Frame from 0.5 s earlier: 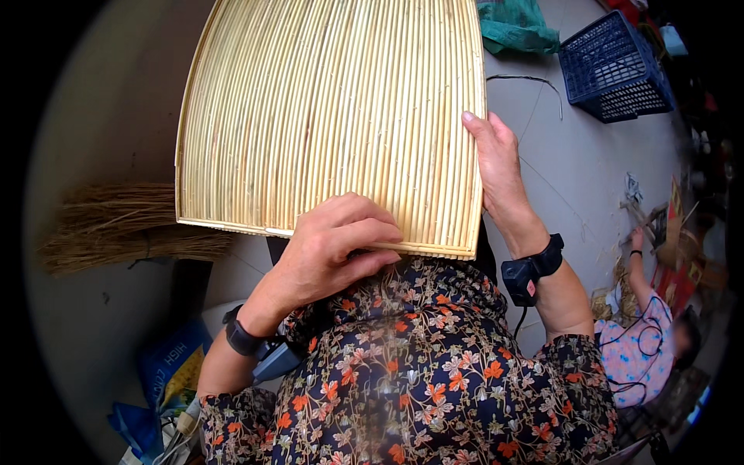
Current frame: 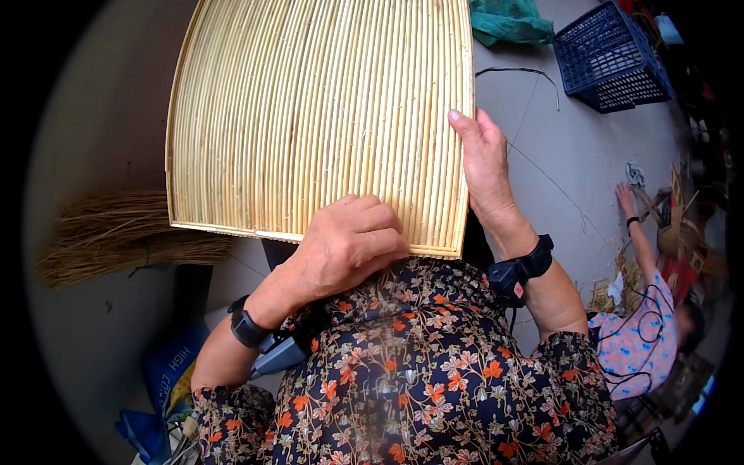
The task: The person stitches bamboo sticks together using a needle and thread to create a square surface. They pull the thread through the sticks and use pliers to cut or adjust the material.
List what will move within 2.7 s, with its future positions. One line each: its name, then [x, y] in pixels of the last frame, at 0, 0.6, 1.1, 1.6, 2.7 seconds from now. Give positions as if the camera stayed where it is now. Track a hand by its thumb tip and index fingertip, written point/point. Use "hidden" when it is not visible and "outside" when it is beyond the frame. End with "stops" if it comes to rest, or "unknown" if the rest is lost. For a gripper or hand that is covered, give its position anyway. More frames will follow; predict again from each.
square bamboo stick panel: [325, 105] [325, 98] [328, 98] [327, 102] [338, 115]
left hand: [396, 253]/[399, 245] [380, 238]/[370, 225] [393, 246]/[396, 237] [394, 248]/[394, 241] [352, 247]/[361, 234]

